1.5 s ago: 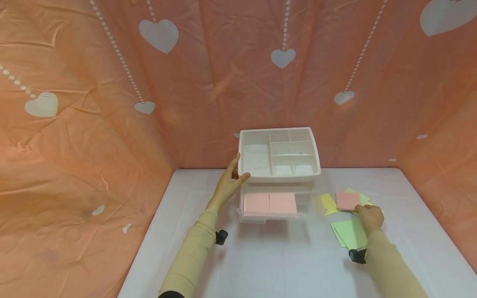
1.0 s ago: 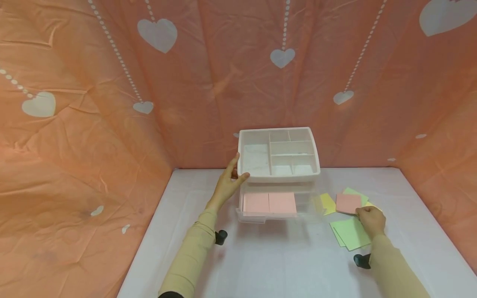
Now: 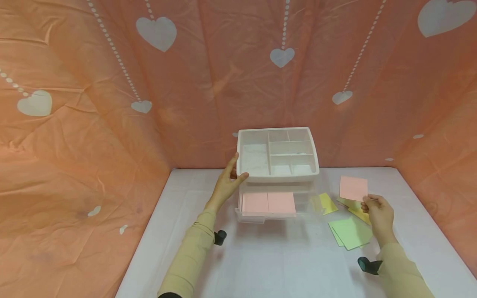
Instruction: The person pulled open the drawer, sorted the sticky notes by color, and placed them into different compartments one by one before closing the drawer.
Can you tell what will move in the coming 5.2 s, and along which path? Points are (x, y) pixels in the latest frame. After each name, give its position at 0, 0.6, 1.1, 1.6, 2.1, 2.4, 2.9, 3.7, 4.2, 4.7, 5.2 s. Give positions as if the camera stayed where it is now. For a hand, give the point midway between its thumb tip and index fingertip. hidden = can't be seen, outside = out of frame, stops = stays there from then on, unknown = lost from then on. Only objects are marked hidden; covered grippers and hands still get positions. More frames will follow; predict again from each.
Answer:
pink sticky note: (353, 189) (353, 176) (353, 174) (335, 175) (313, 183) (303, 188) (297, 191) (296, 198) stops
right hand: (363, 196) (364, 186) (364, 181) (349, 180) (328, 184) (318, 186) (313, 186) (305, 192) (304, 190) (305, 189) (311, 189)

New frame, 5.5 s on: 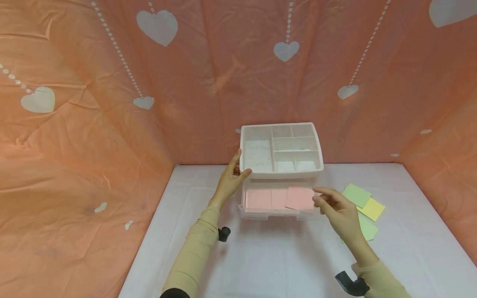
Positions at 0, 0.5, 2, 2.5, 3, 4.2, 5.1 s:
clear plastic drawer: (282, 201) (282, 201) (282, 196) (281, 192) (281, 188) (281, 181) (282, 181)
right hand: (311, 196) (288, 220) (282, 205) (281, 197) (281, 189) (283, 183) (280, 191)

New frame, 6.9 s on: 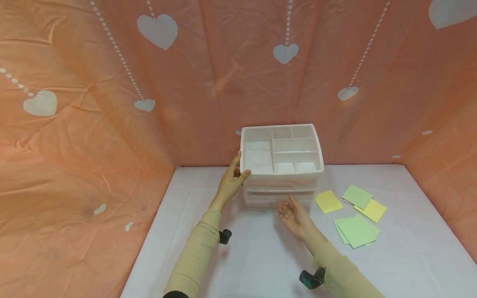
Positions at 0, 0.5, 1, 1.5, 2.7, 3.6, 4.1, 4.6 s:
clear plastic drawer: (280, 199) (281, 202) (281, 208) (281, 212) (281, 217) stops
right hand: (285, 197) (285, 202) (284, 212) (286, 218) (285, 228) (285, 230) (291, 220) (324, 199)

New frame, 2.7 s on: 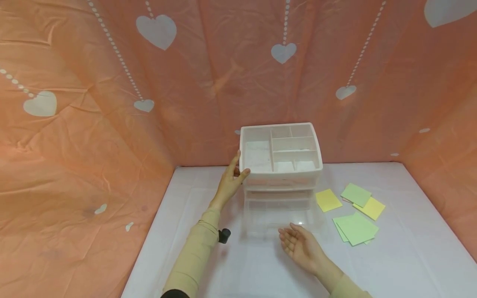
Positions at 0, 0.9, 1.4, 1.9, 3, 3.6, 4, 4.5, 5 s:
right hand: (284, 226) (285, 229) (291, 219) (323, 197) (354, 211) (358, 228) (362, 234) (363, 229) (365, 225)

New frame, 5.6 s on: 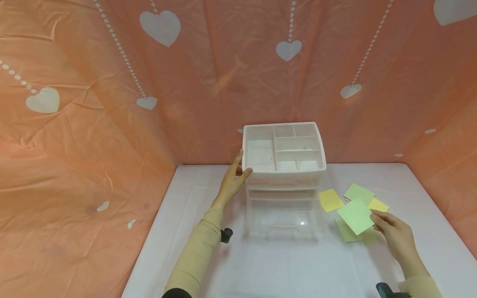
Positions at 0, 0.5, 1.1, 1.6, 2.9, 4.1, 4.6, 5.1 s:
green sticky note: (356, 216) (344, 205) (316, 200) (291, 197) (266, 208) stops
right hand: (367, 214) (355, 203) (327, 195) (303, 191) (276, 201) (277, 200) (278, 197) (288, 194)

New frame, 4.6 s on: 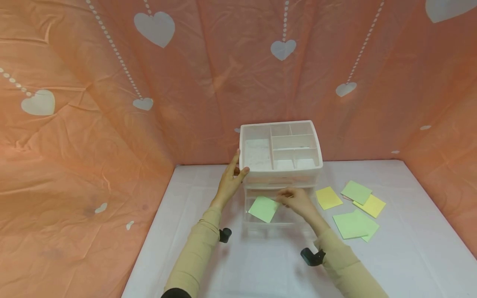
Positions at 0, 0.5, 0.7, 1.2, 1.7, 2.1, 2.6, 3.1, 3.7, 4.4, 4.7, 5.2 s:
green sticky note: (350, 225) (350, 225) (350, 225) (350, 225) (350, 225) (350, 225) (347, 226) (345, 227) (345, 226) (350, 219) (355, 211) (355, 202)
right hand: (275, 196) (285, 193) (295, 192) (330, 192) (350, 210) (358, 221) (358, 230) (359, 232) (361, 230) (364, 220) (370, 215) (371, 206)

